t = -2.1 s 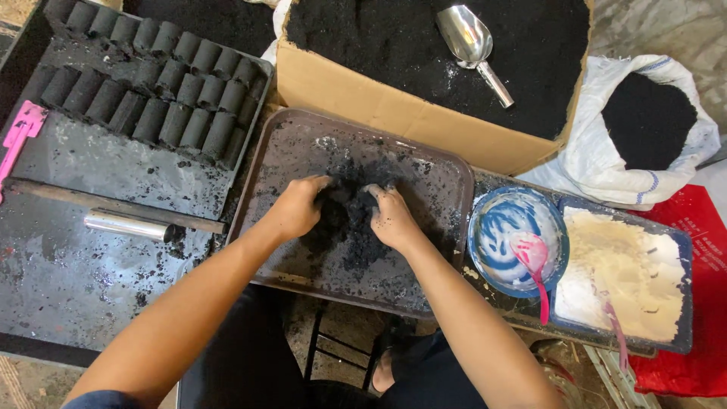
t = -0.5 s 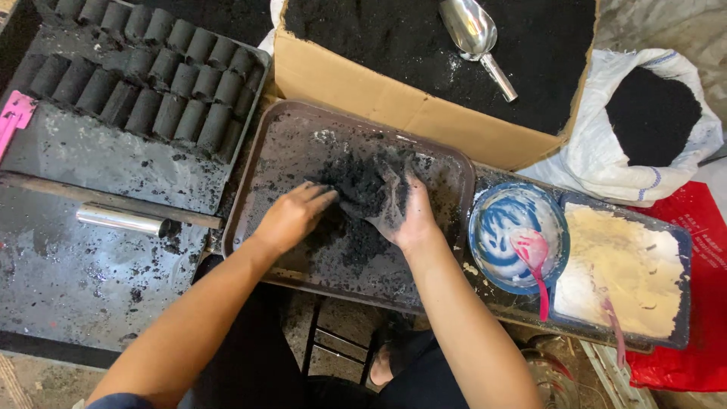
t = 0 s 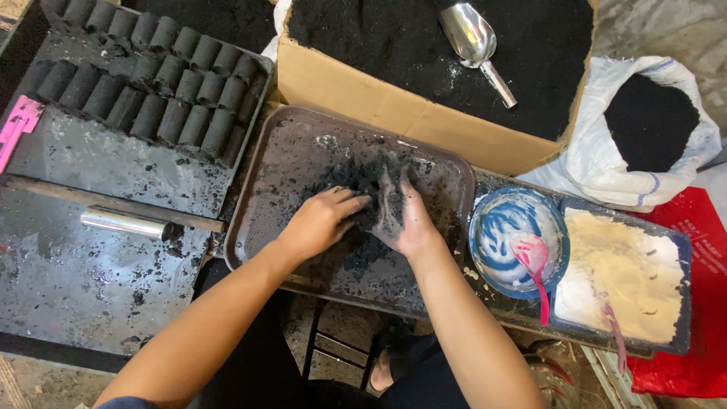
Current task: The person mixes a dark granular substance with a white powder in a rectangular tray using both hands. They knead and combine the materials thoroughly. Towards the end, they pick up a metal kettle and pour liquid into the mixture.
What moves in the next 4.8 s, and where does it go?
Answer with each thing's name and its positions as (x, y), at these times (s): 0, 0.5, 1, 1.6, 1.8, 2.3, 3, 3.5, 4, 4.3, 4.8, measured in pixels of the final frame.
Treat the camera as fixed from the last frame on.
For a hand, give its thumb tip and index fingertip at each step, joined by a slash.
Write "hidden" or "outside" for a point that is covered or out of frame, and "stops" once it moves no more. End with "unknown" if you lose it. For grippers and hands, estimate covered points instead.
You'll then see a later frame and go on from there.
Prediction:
black charcoal mixture: (359, 204) (358, 210) (361, 208) (362, 208) (358, 210) (353, 201) (355, 212) (353, 213) (349, 206) (343, 209) (350, 199)
left hand: (351, 222)/(365, 204) (331, 216)/(347, 200) (334, 214)/(343, 203) (338, 213)/(356, 196) (325, 211)/(341, 198) (336, 244)/(339, 184) (329, 203)/(345, 187) (320, 191)/(340, 165) (326, 241)/(326, 171) (323, 253)/(329, 177) (332, 196)/(345, 173)
right hand: (394, 176)/(371, 174) (404, 181)/(376, 182) (412, 178)/(379, 179) (396, 187)/(370, 192) (381, 195)/(382, 195) (344, 226)/(368, 193) (382, 218)/(376, 187) (376, 202)/(377, 175) (357, 196)/(365, 167) (353, 249)/(351, 184) (369, 208)/(361, 178)

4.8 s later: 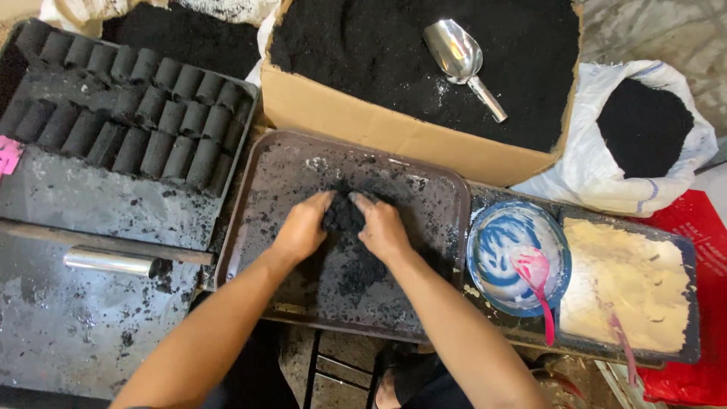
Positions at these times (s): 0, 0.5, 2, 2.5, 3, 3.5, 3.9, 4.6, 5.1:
black charcoal mixture: (344, 225) (350, 239) (351, 239) (346, 241) (344, 237) (340, 231) (343, 224) (342, 230) (339, 236)
left hand: (325, 223)/(338, 198) (306, 238)/(322, 203) (315, 225)/(327, 203) (324, 234)/(331, 204) (310, 228)/(329, 221) (318, 269)/(295, 220) (329, 247)/(318, 205) (334, 206)/(338, 179) (321, 269)/(331, 198)
right hand: (364, 232)/(355, 202) (376, 236)/(364, 208) (375, 228)/(375, 200) (364, 243)/(361, 216) (370, 234)/(359, 215) (363, 261)/(380, 240) (366, 230)/(363, 211) (350, 197)/(347, 179) (351, 271)/(337, 212)

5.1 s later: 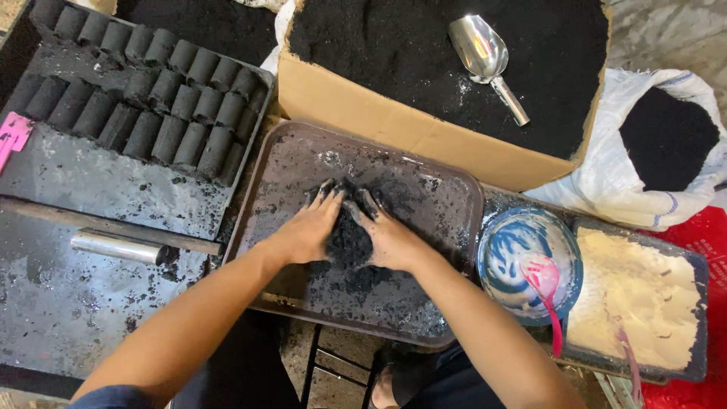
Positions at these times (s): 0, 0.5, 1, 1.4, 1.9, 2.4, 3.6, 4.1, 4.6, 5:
black charcoal mixture: (349, 233) (353, 230) (350, 233) (351, 238) (350, 238) (349, 233) (353, 231) (355, 221) (359, 221) (356, 230)
left hand: (329, 265)/(343, 193) (327, 215)/(341, 198) (315, 212)/(335, 199) (320, 218)/(339, 202) (318, 214)/(331, 212) (311, 267)/(342, 206) (329, 247)/(340, 210) (357, 232)/(340, 181) (352, 216)/(348, 170) (345, 197)/(342, 162)
right hand: (359, 268)/(347, 208) (371, 230)/(365, 199) (365, 234)/(367, 208) (370, 229)/(368, 206) (375, 230)/(363, 203) (371, 276)/(364, 230) (376, 254)/(372, 218) (362, 212)/(372, 193) (372, 194)/(371, 183) (413, 198)/(418, 191)

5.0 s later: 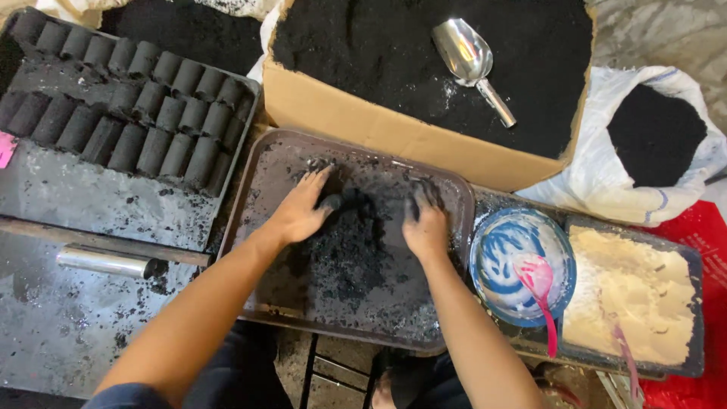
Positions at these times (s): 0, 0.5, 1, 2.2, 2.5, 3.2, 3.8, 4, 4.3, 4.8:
left hand: (333, 204)/(330, 169) (331, 248)/(337, 194) (322, 314)/(329, 229) (341, 274)/(338, 205) (336, 255)/(339, 210) (322, 220)/(325, 198) (329, 225)/(321, 210) (321, 203)/(320, 192) (329, 200)/(332, 211) (309, 197)/(314, 198)
right hand: (402, 203)/(407, 196) (371, 237)/(373, 222) (352, 280)/(369, 231) (342, 258)/(350, 207) (352, 251)/(350, 213) (362, 218)/(370, 202) (339, 238)/(350, 221) (350, 218)/(368, 211) (345, 221)/(354, 219) (361, 214)/(373, 210)

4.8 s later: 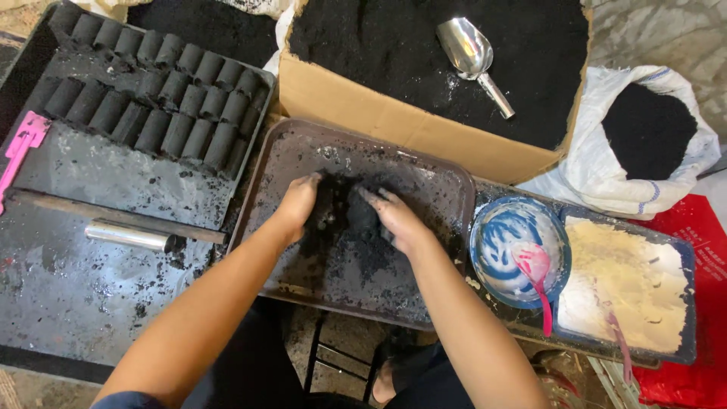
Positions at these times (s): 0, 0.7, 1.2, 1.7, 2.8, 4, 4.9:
left hand: (320, 174)/(324, 178) (319, 188)/(322, 187) (328, 195)/(331, 198) (333, 189)/(332, 175) (335, 210)/(333, 178) (322, 207)/(322, 198) (332, 218)/(339, 187)
right hand: (368, 191)/(379, 191) (372, 198)/(369, 196) (364, 200)/(360, 198) (354, 200)/(368, 186) (375, 212)/(365, 190) (380, 227)/(390, 225) (356, 222)/(347, 199)

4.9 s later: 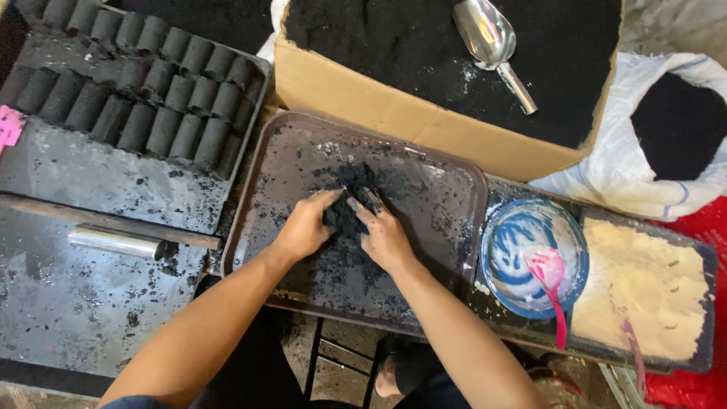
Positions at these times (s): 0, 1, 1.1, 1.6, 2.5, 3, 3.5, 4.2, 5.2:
left hand: (337, 226)/(345, 194) (335, 187)/(341, 193) (334, 180)/(335, 198) (331, 183)/(323, 207) (330, 202)/(338, 198) (329, 216)/(337, 199) (340, 255)/(319, 196) (329, 245)/(334, 192) (331, 220)/(342, 191)
right hand: (362, 232)/(353, 207) (372, 210)/(378, 194) (360, 212)/(365, 200) (352, 209)/(364, 194) (360, 212)/(363, 204) (379, 240)/(368, 203) (363, 207)/(361, 179) (362, 240)/(347, 208) (369, 229)/(358, 193)

